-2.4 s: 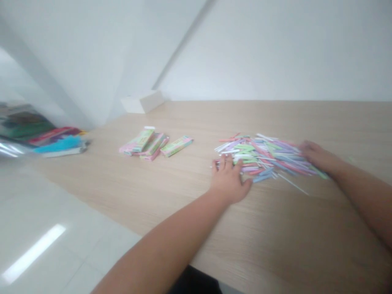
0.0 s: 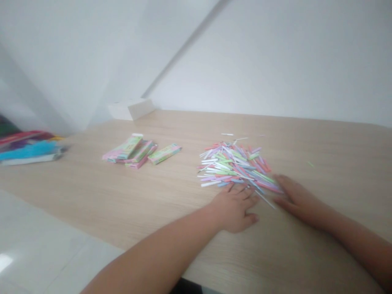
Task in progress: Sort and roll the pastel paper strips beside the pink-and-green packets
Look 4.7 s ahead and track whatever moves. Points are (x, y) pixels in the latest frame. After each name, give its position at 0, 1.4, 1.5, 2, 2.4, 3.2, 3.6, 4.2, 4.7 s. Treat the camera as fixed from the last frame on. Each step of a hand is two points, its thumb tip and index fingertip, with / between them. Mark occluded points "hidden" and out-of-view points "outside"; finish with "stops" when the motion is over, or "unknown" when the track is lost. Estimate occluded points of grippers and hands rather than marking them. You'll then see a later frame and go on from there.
left hand: (262, 222)/(262, 199) (258, 218)/(258, 195) (256, 215)/(257, 192) (237, 192)/(236, 180) (239, 195)/(240, 189) (228, 189)/(229, 185) (231, 191)/(231, 186) (239, 193)/(241, 191) (246, 192)/(244, 192)

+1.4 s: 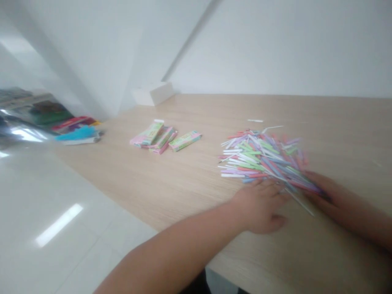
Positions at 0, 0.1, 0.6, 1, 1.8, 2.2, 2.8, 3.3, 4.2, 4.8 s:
left hand: (287, 221)/(290, 195) (285, 217)/(288, 191) (263, 188)/(262, 175) (265, 191)/(266, 185) (252, 184)/(253, 180) (256, 186)/(255, 181) (265, 190)/(268, 188) (273, 189)/(270, 189) (275, 193)/(281, 198) (260, 192)/(270, 187)

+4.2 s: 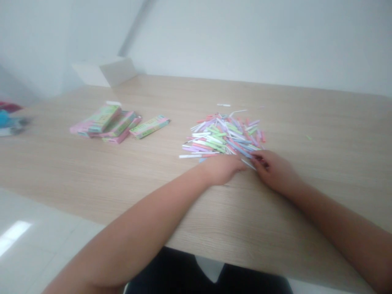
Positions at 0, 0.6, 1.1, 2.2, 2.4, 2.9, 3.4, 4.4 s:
left hand: (239, 170)/(245, 173) (226, 171)/(235, 165) (224, 164)/(222, 166) (235, 167)/(238, 168) (235, 168)/(237, 169) (235, 168)/(237, 169) (241, 173)/(245, 174) (229, 166)/(237, 163)
right hand: (252, 160)/(248, 155) (253, 159)/(249, 151) (253, 160)/(250, 151) (251, 173)/(246, 171) (250, 173)/(246, 173) (250, 174)/(245, 174) (247, 178)/(243, 175) (235, 189)/(227, 181)

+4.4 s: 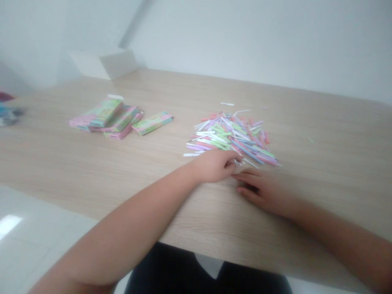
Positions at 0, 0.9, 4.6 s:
left hand: (234, 166)/(241, 163) (230, 160)/(233, 159) (258, 178)/(252, 180)
right hand: (239, 188)/(231, 181) (266, 170)/(255, 164) (237, 119)/(228, 114)

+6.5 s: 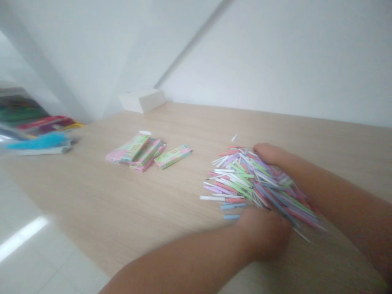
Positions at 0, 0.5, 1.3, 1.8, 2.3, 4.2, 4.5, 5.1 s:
light blue stick: (233, 206) (233, 206) hidden hidden hidden hidden hidden (249, 212)
left hand: (286, 236)/(280, 235) (287, 234)/(284, 228) (274, 222)/(287, 203) (251, 194)/(262, 181) (237, 184)/(252, 180) (244, 178)/(238, 170) (244, 175)/(238, 167) (258, 196)/(259, 181)
right hand: (255, 153)/(256, 155) (275, 156)/(269, 151) (283, 205)/(280, 197) (264, 223)/(256, 221) (263, 222)/(256, 216) unknown

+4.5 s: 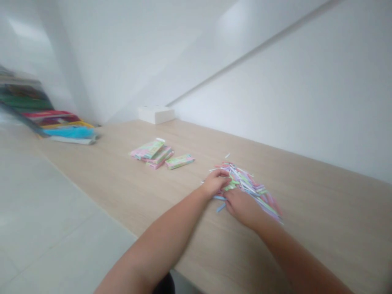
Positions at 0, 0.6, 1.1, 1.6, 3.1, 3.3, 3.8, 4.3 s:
light blue stick: hidden (233, 204) (233, 204) (234, 205) (238, 208) (238, 208) (261, 202) (254, 200)
left hand: (232, 181)/(228, 175) (240, 193)/(242, 185) (242, 192)/(243, 184) (244, 191)/(245, 184) (248, 201)/(254, 193) (248, 199)/(254, 193) (251, 207)/(253, 201) (244, 199)/(243, 196)

